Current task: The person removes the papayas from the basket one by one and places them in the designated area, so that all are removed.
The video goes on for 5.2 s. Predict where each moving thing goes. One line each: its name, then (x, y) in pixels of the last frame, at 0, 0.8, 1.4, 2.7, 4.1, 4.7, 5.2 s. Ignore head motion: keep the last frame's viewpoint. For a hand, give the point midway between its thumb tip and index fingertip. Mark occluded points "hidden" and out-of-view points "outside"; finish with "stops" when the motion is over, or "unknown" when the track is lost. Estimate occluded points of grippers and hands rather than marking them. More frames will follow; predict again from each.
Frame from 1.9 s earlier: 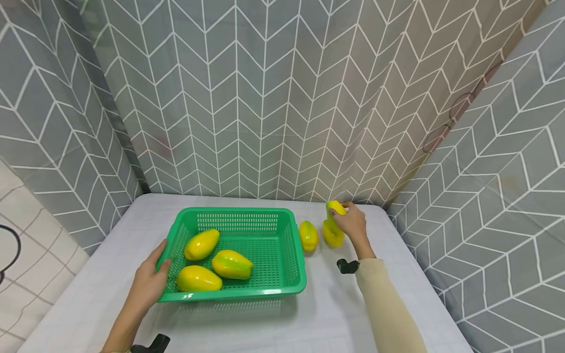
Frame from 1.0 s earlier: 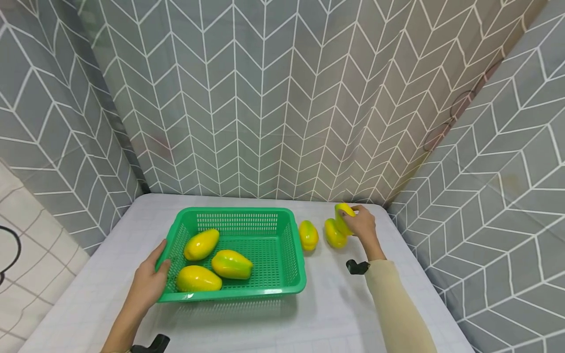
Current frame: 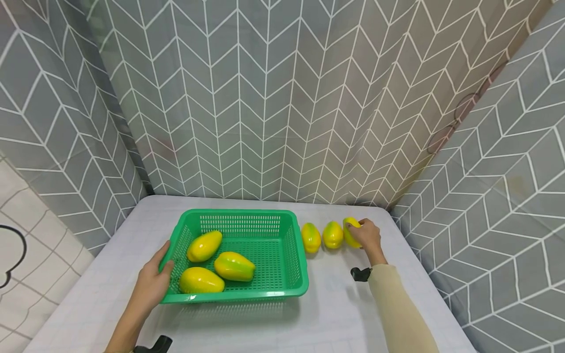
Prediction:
right hand: (355, 226) (353, 231) (358, 225) (313, 202) (261, 207) (252, 215) (247, 223)

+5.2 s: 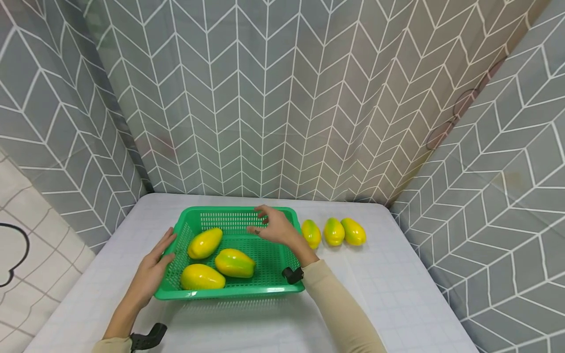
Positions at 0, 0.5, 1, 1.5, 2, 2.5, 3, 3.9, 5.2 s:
yellow-green papaya: (234, 263) (234, 263) (234, 263) (233, 265) (233, 267) (234, 266) (235, 265) (243, 248) (270, 228)
right hand: (247, 220) (238, 239) (234, 251) (228, 258) (221, 262) (221, 264) (221, 263) (232, 243) (262, 218)

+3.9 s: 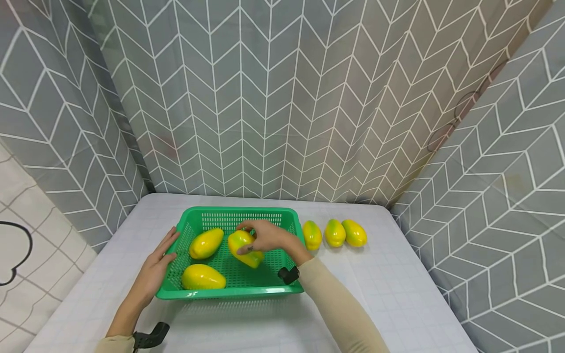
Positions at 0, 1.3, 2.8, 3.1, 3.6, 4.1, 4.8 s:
yellow-green papaya: (245, 248) (272, 229) (309, 229) (316, 233) (319, 244) (318, 253) (318, 261)
right hand: (233, 243) (264, 219) (306, 217) (313, 222) (317, 233) (315, 241) (314, 249)

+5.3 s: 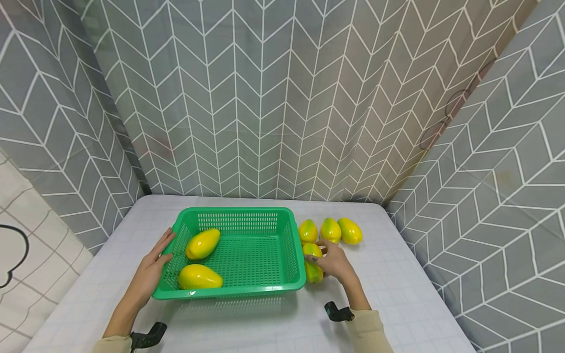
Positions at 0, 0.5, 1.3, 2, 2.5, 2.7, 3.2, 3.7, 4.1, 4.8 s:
right hand: (310, 253) (310, 255) (314, 245) (304, 229) (287, 223) (280, 224) (262, 225) (243, 229) (232, 230) (220, 234)

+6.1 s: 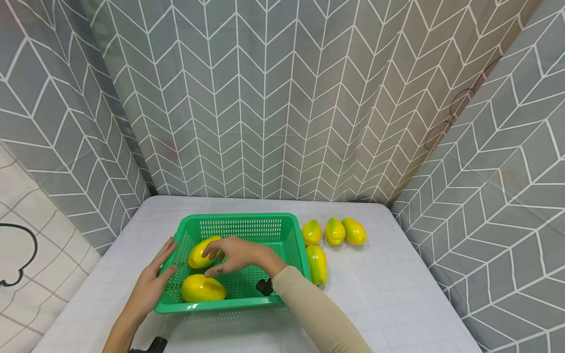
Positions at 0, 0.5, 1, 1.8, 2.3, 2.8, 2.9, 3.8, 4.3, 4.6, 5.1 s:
yellow-green papaya: (203, 288) (203, 288) (203, 289) (203, 289) (202, 289) (208, 283) (210, 281) (221, 259) (240, 244) (250, 238) (267, 230)
right hand: (199, 270) (192, 279) (188, 286) (184, 292) (185, 291) (190, 282) (193, 279) (207, 254) (229, 236) (241, 228) (261, 220)

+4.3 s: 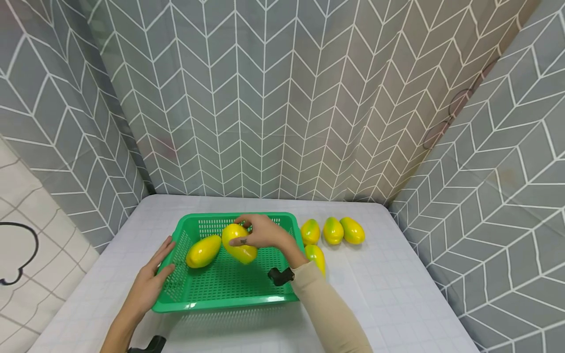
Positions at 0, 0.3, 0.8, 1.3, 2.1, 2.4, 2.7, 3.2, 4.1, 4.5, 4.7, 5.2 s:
yellow-green papaya: (238, 243) (249, 237) (266, 230) (281, 227) (298, 230) (304, 231) (308, 232) (315, 233) (327, 239) (331, 243) (331, 245) (334, 249)
right hand: (227, 235) (240, 228) (260, 220) (277, 216) (296, 217) (301, 218) (306, 219) (313, 222) (326, 228) (330, 233) (331, 234) (334, 239)

